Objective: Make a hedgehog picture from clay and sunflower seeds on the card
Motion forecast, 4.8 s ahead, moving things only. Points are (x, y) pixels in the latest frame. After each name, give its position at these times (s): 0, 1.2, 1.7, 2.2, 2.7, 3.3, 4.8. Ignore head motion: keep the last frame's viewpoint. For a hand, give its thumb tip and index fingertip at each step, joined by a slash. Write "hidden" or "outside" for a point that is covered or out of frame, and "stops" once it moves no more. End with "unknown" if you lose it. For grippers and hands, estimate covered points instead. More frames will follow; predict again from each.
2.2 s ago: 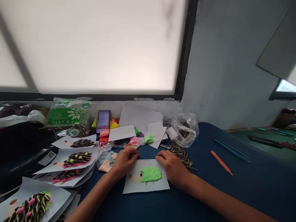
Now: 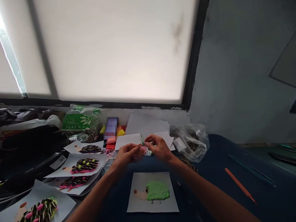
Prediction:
left hand: (142, 145)/(140, 149) (141, 146)/(141, 151) (143, 148)/(142, 147) (144, 152)/(144, 146) (142, 146)/(143, 149) stops
right hand: (145, 142)/(144, 142) (144, 149)/(141, 150) (143, 150)/(139, 151) (142, 150)/(139, 152) (142, 149)/(138, 151) (140, 153)/(141, 151) (142, 152)/(143, 154)

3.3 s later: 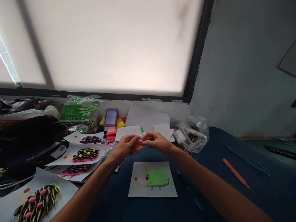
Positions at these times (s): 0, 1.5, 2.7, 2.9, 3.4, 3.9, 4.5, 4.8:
left hand: (144, 135)/(143, 141) (144, 136)/(143, 142) (147, 139)/(145, 143) (147, 142)/(144, 143) (147, 139)/(142, 144) (144, 152)/(145, 139) (148, 138)/(142, 145) (146, 137)/(143, 143)
right hand: (141, 144)/(142, 142) (143, 143)/(144, 145) (143, 146)/(144, 148) (144, 149)/(144, 151) (144, 148)/(144, 150) (143, 147)/(146, 149) (143, 149)/(145, 149) (144, 150)/(144, 152)

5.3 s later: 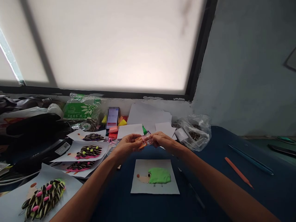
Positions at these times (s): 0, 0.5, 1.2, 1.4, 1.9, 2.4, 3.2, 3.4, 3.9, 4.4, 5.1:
small plastic bag of orange-brown clay: (144, 142) (142, 141) (143, 138) (142, 138) (142, 138) (141, 136) (140, 137) (140, 137) (137, 137) (134, 142) hidden
left hand: (146, 142)/(142, 136) (142, 139)/(140, 134) (145, 141)/(143, 139) (143, 139)/(142, 138) (143, 139)/(142, 138) (147, 139)/(145, 141) (144, 140)/(142, 140) (145, 141)/(142, 140) (142, 138)/(139, 139) (134, 142)/(132, 133) (156, 145)/(154, 145)
right hand: (148, 139)/(148, 145) (146, 143)/(141, 142) (143, 146)/(143, 146) (144, 146)/(143, 146) (142, 148)/(141, 148) (142, 145)/(143, 145) (150, 143)/(140, 142) (148, 143)/(142, 142) (148, 139)/(151, 138) (149, 144)/(154, 146) (151, 150)/(150, 149)

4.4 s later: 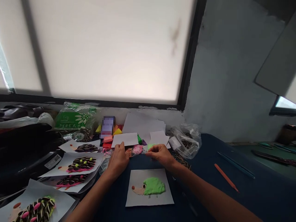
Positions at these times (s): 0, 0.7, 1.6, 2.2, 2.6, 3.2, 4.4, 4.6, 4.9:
left hand: (128, 151)/(127, 142) (150, 154)/(149, 154) (149, 148)/(148, 149) (147, 146)/(145, 152) (149, 152)/(148, 150) (148, 145)/(146, 153) (153, 145)/(159, 157) stops
right hand: (144, 153)/(148, 155) (146, 159)/(145, 158) (149, 156)/(143, 153) (149, 154)/(154, 157) (150, 152)/(151, 156) (150, 152)/(155, 158) (146, 156)/(150, 151) (148, 155)/(151, 151) (149, 152)/(151, 150)

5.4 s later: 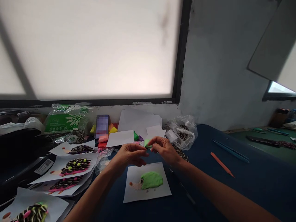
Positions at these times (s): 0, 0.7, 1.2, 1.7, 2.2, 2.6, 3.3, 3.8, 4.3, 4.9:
tiny piece of brown clay: hidden hidden hidden (140, 153) (140, 152) (140, 153) (140, 154) (144, 155) (155, 157) (156, 168)
left hand: (149, 150)/(147, 151) (142, 152)/(138, 152) (147, 152)/(142, 157) (144, 148)/(138, 160) (144, 149)/(139, 156) (144, 150)/(139, 157) (145, 151)/(140, 158) (146, 154)/(141, 158) (143, 150)/(143, 150) (142, 149)/(141, 154)
right hand: (150, 144)/(149, 146) (149, 146)/(153, 153) (146, 154)/(146, 157) (141, 154)/(139, 155) (142, 155)/(138, 153) (142, 154)/(139, 154) (143, 155)/(140, 156) (146, 155)/(144, 157) (158, 157)/(154, 159) (158, 168)/(154, 171)

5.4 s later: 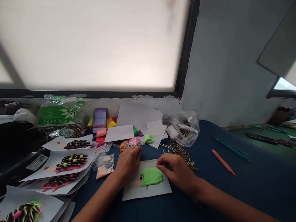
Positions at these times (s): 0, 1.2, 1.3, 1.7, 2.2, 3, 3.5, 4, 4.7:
tiny piece of brown clay: (157, 166) hidden hidden hidden hidden hidden hidden hidden (157, 179)
right hand: (158, 165)/(157, 170) (160, 176)/(159, 179) (162, 176)/(157, 177) (164, 178)/(161, 182) (159, 175)/(157, 178) (161, 172)/(155, 174) (160, 176)/(158, 181) (159, 177)/(158, 182) (163, 177)/(159, 184)

